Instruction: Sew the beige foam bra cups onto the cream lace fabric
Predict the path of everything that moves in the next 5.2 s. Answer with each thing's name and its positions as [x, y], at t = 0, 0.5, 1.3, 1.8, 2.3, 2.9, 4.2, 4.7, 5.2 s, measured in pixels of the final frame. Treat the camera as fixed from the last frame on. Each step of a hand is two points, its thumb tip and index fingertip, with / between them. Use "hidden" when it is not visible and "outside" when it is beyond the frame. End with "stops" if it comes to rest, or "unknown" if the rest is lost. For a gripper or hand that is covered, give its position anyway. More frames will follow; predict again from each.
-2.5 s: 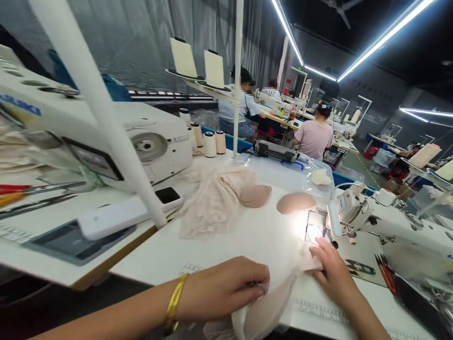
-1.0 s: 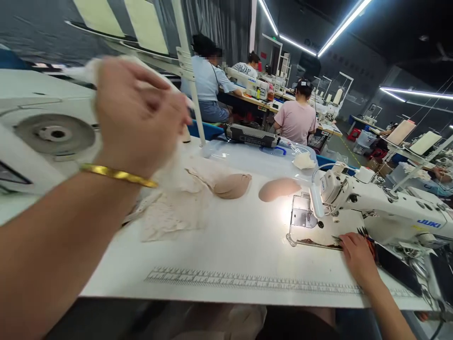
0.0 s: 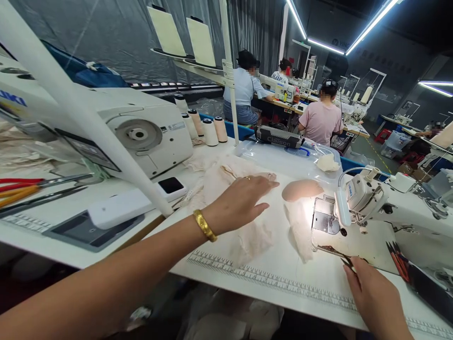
black scissors: [344, 258] [379, 267] stops
cream lace piece: [301, 227] [290, 262] [303, 255] [296, 244] [299, 246] [302, 256] [316, 248] [315, 242] [319, 233]
beige foam bra cup: [302, 190] [302, 190] [302, 190] [306, 188] [300, 209] [315, 241] [321, 232] [321, 229] [324, 221]
left hand: [270, 212]/[286, 196] [285, 263]/[284, 263] [301, 224]/[300, 228] [297, 203]/[300, 187] [298, 202]/[296, 203] [307, 247]/[313, 238] [312, 231]/[310, 238] [318, 237]/[312, 235] [322, 228]/[325, 228]
right hand: [346, 268]/[346, 266] [336, 267]/[331, 258] [317, 238]/[316, 243] [319, 226]/[317, 229] [325, 227]/[321, 226] [326, 251]/[323, 240] [335, 239]/[324, 236] [336, 238]/[324, 234] [337, 236]/[329, 235]

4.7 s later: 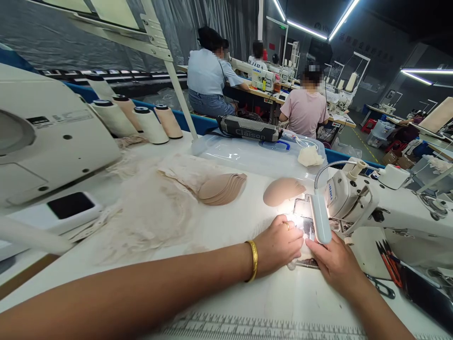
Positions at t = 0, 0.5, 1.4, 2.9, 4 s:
cream lace piece: [295, 258] [300, 245] [301, 241] [279, 296] [309, 335]
beige foam bra cup: [302, 241] [305, 230] [306, 226] [288, 297] [315, 310]
left hand: [300, 251]/[292, 249] [304, 237]/[308, 236] [300, 226]/[301, 233] [283, 308]/[296, 257] outside
right hand: [320, 250]/[306, 246] [321, 246]/[312, 246] [320, 246]/[309, 239] [317, 301]/[318, 254] [317, 280]/[309, 270]

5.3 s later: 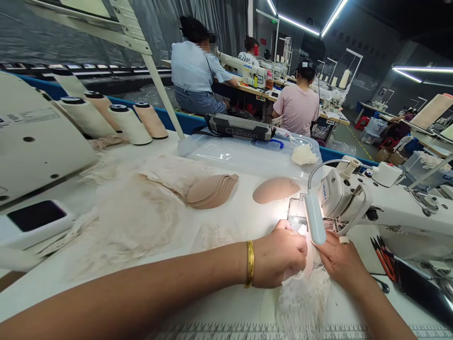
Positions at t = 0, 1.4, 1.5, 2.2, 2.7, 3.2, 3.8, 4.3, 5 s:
cream lace piece: [303, 288] [303, 261] [303, 261] [299, 237] [306, 246] [304, 244] [302, 237] stops
beige foam bra cup: [306, 257] [303, 232] [303, 233] [301, 232] [307, 242] [306, 240] [304, 235] stops
left hand: [289, 268]/[290, 277] [280, 238]/[289, 241] [280, 240]/[289, 242] [292, 264]/[288, 242] [283, 258]/[292, 255] [283, 238]/[293, 245] [292, 234]/[302, 240] stops
right hand: [324, 247]/[312, 248] [329, 238]/[320, 230] [329, 238]/[321, 231] [316, 249]/[308, 249] [331, 250]/[318, 250] [321, 244]/[311, 239] [323, 241]/[314, 232] [331, 237]/[326, 234] [331, 237]/[326, 237]

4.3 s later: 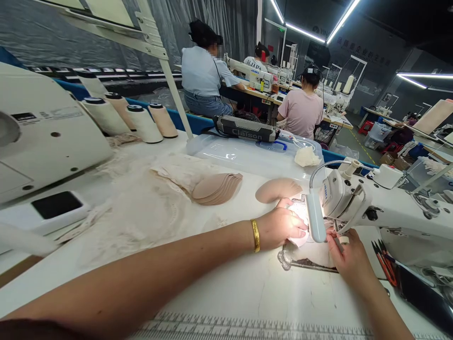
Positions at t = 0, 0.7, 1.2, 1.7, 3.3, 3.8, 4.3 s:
cream lace piece: [303, 236] [303, 236] [305, 234] [301, 223] [295, 210] stops
cream lace piece: [218, 226] [218, 226] [218, 226] [218, 226] hidden [244, 301] [249, 307]
beige foam bra cup: [306, 234] [306, 234] [308, 234] [304, 223] [300, 210] stops
left hand: [294, 233]/[305, 239] [292, 235]/[304, 239] [294, 240]/[293, 244] [298, 241]/[292, 248] unknown
right hand: [331, 238]/[326, 236] [331, 238]/[326, 238] [324, 246]/[318, 244] [318, 251]/[310, 251] [300, 261]/[290, 259] [271, 274]/[269, 255] [286, 260]/[284, 243]

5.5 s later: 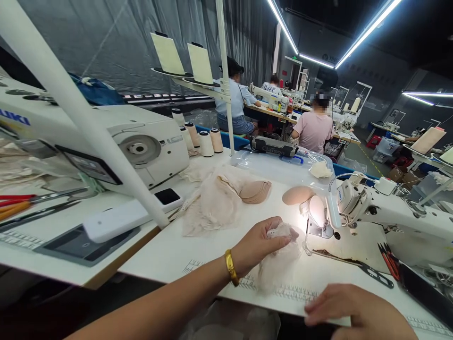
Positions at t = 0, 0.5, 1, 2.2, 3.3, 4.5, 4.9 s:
cream lace piece: [280, 257] [287, 259] [284, 254] [302, 237] [308, 249] [313, 243] [312, 242]
beige foam bra cup: [255, 191] [257, 191] [262, 182] [304, 224] [313, 242] [317, 234] [317, 232]
left hand: [296, 240]/[294, 235] [269, 204]/[268, 197] [270, 180]/[270, 182] [301, 226]/[293, 225] [310, 241]/[306, 241] [317, 232]/[318, 233] [316, 230]/[315, 230]
right hand: [320, 311]/[311, 297] [308, 234]/[308, 243] [304, 232]/[304, 241] [324, 233]/[315, 237] [328, 249]/[315, 246] [330, 240]/[322, 240] [329, 240]/[321, 238]

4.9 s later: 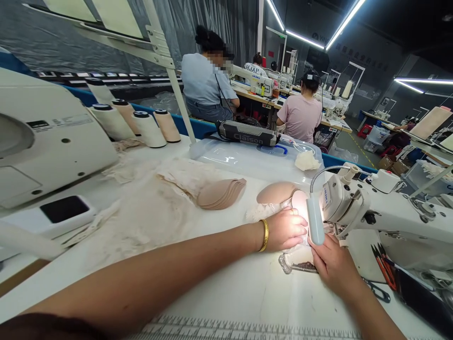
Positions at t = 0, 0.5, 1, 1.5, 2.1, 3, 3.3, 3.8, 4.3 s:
cream lace piece: [297, 252] [293, 257] [266, 301] [272, 312] [281, 280] [301, 297] [303, 294] [303, 284] [301, 267]
beige foam bra cup: [304, 239] [297, 252] [271, 303] [276, 308] [286, 288] [308, 256] [309, 255] [308, 250] [305, 240]
left hand: [301, 239]/[300, 238] [287, 254]/[295, 254] [266, 269]/[267, 258] [267, 261]/[274, 270] [279, 284]/[292, 272] [283, 275]/[289, 284] [287, 273]/[290, 280] [289, 265]/[290, 271] [288, 247]/[285, 254]
right hand: [317, 251]/[307, 248] [306, 249]/[306, 238] [288, 313]/[304, 267] [294, 307]/[309, 267] [297, 322]/[314, 264] [324, 253]/[311, 251] [327, 252]/[310, 246] [327, 253]/[311, 246] [319, 264]/[304, 264]

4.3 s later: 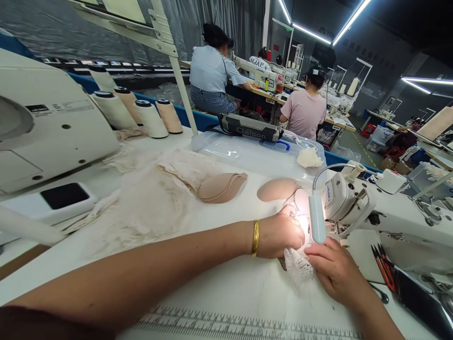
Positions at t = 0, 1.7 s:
cream lace piece: [299, 264] [300, 250]
left hand: [287, 244]/[284, 251] [293, 259]/[301, 246]
right hand: [317, 263]/[303, 262] [305, 262]/[306, 237]

